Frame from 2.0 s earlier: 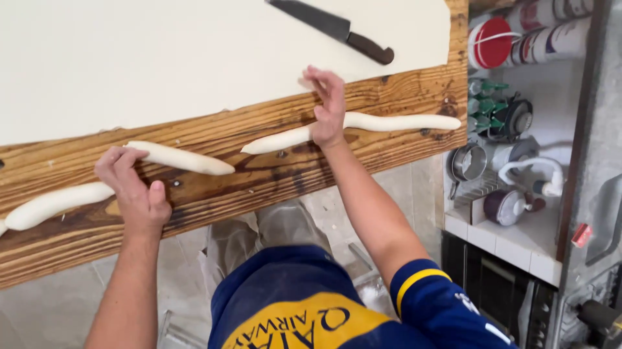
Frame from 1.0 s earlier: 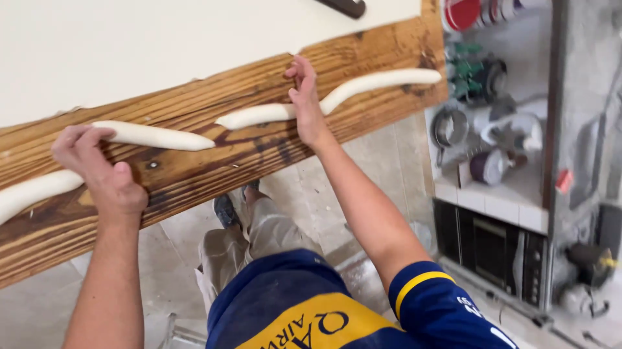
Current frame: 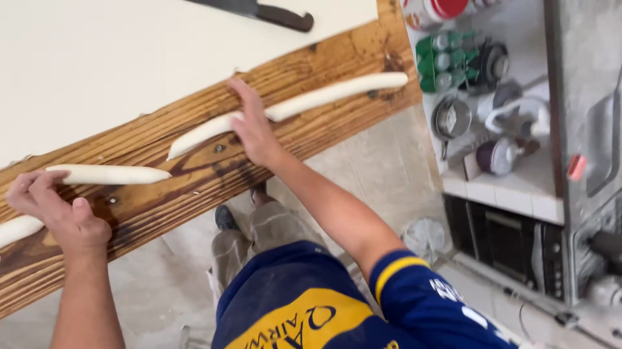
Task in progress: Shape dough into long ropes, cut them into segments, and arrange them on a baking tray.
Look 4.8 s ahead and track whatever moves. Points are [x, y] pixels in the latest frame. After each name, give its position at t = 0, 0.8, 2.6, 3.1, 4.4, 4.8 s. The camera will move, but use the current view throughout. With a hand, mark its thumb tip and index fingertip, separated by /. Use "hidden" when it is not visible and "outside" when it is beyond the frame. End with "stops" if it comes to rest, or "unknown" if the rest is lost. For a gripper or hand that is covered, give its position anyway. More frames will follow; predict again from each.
tapered dough roll: [109, 174] [108, 171] [108, 172] [106, 170] [140, 163] [140, 163]
creased dough segment: [204, 133] [201, 115] stops
creased dough segment: [306, 101] [300, 93] [289, 77] [289, 85] [296, 82] [292, 69]
dough rope end segment: [371, 82] [373, 73] [378, 60] [379, 60] [385, 66] [380, 61]
left hand: [76, 200]/[65, 174] [83, 195]/[64, 171] [80, 193]/[59, 173] [73, 198]/[53, 174] [320, 98]/[315, 74] [345, 84]/[352, 58]
right hand: [232, 117]/[229, 83] [264, 116]/[332, 97] [334, 19]/outside [322, 35]/outside [335, 58]/[329, 35] [346, 84]/[398, 70]

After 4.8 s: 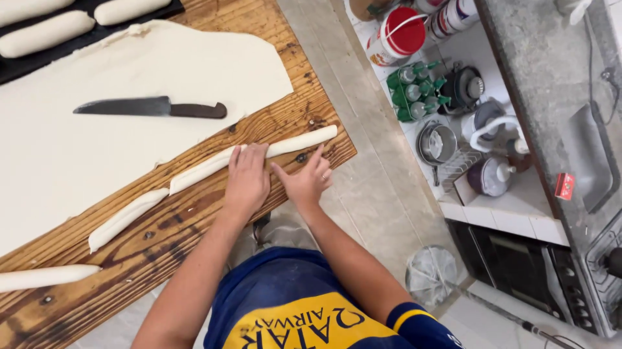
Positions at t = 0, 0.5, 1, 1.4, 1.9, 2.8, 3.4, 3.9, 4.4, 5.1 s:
dough rope end segment: [301, 142] [295, 143] [300, 134] [306, 152] [305, 152] [297, 130] [284, 145] [289, 146] [289, 146] hidden
small dough scrap: hidden hidden hidden hidden hidden [334, 121] [324, 116] [323, 129] hidden hidden
left hand: [264, 170]/[268, 146] [267, 170]/[270, 151] [297, 146]/[288, 128] [299, 158]/[294, 143] [296, 156]/[291, 139] [291, 147]/[280, 126] [289, 212]/[275, 193] [239, 265]/[228, 253] [181, 327]/[179, 316] outside
right hand: [271, 166]/[322, 145] [330, 113]/[327, 103] [305, 90]/[300, 71] [315, 138]/[303, 120] [321, 133]/[310, 116] [304, 115]/[299, 93] [298, 117]/[293, 96] [321, 138]/[308, 123] [309, 124]/[303, 129] outside

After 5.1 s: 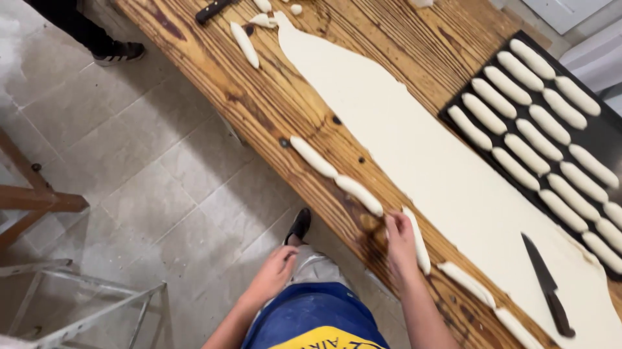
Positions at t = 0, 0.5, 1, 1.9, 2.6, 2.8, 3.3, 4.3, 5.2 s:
short dough roll: [245, 45] [245, 45] [250, 48] [239, 63] [239, 77] [239, 78] [239, 82] [465, 240] outside
small dough scrap: hidden [338, 41] [336, 15] stops
left hand: [294, 257]/[299, 253] [225, 121]/[226, 112] [240, 48]/[248, 42] [233, 67]/[245, 53] [222, 55]/[231, 55] [230, 32]/[244, 22] [234, 83]/[239, 77] [460, 243]/[470, 239] [619, 198]/outside
right hand: [390, 217]/[391, 212] [324, 66]/[342, 51] [256, 57]/[259, 44] [240, 76]/[248, 58] [254, 94]/[257, 79] [247, 59]/[260, 44] [235, 86]/[242, 75] [468, 246]/[470, 234] outside

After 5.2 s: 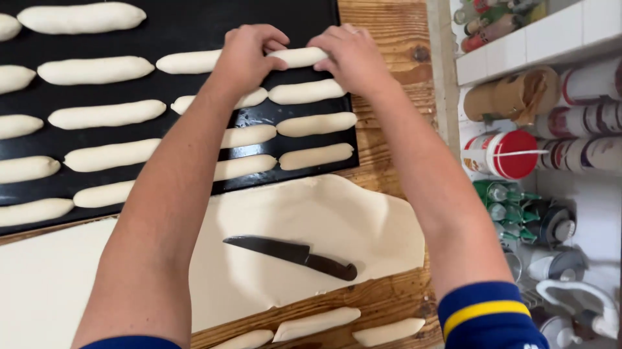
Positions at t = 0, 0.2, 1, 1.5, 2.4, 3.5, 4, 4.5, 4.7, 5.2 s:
short dough roll: [296, 58] [297, 58] [300, 45] stops
left hand: [285, 67]/[289, 44] [285, 74]/[289, 50] [205, 142]/[198, 119] outside outside outside unknown
right hand: [315, 66]/[308, 49] [313, 71]/[307, 40] [333, 115]/[327, 108] outside outside unknown

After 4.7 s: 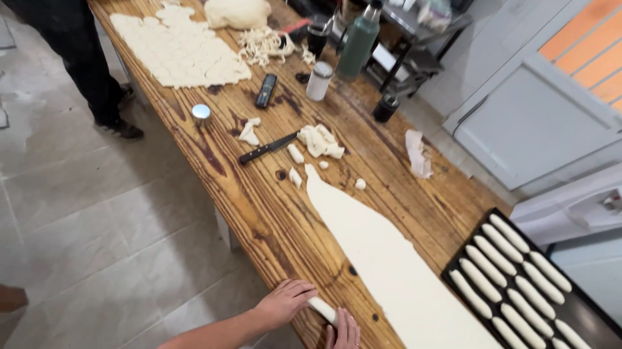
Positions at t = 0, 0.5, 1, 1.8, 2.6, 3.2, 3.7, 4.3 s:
dough roll: [323, 308] [326, 311] [329, 306] [324, 345] outside [587, 335] hidden hidden
left hand: [309, 305]/[319, 293] [320, 312]/[328, 297] [331, 295]/[331, 273] [297, 348]/[308, 332] [566, 346]/[560, 330] [559, 323]/[565, 322] outside outside
right hand: [330, 323]/[339, 310] [324, 327]/[338, 311] [334, 310]/[348, 293] outside/[340, 341] outside outside/[596, 339] outside outside

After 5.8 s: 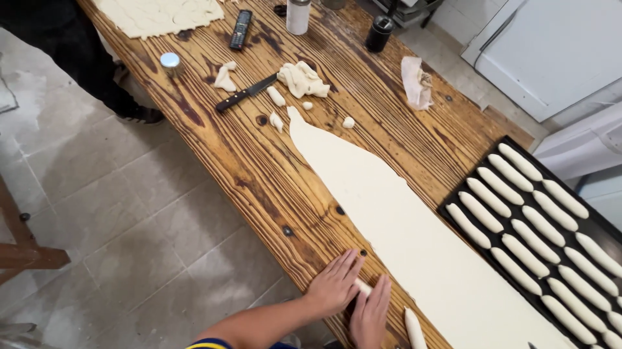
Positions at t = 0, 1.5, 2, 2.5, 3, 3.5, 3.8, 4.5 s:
dough roll: [363, 287] outside outside outside outside outside outside outside
left hand: [362, 284]/[363, 256] outside outside [616, 284]/outside [611, 273]/[616, 261] [607, 275]/outside [619, 286]/outside [462, 306]/[470, 295]
right hand: [364, 292]/[383, 277] outside outside outside outside outside outside outside

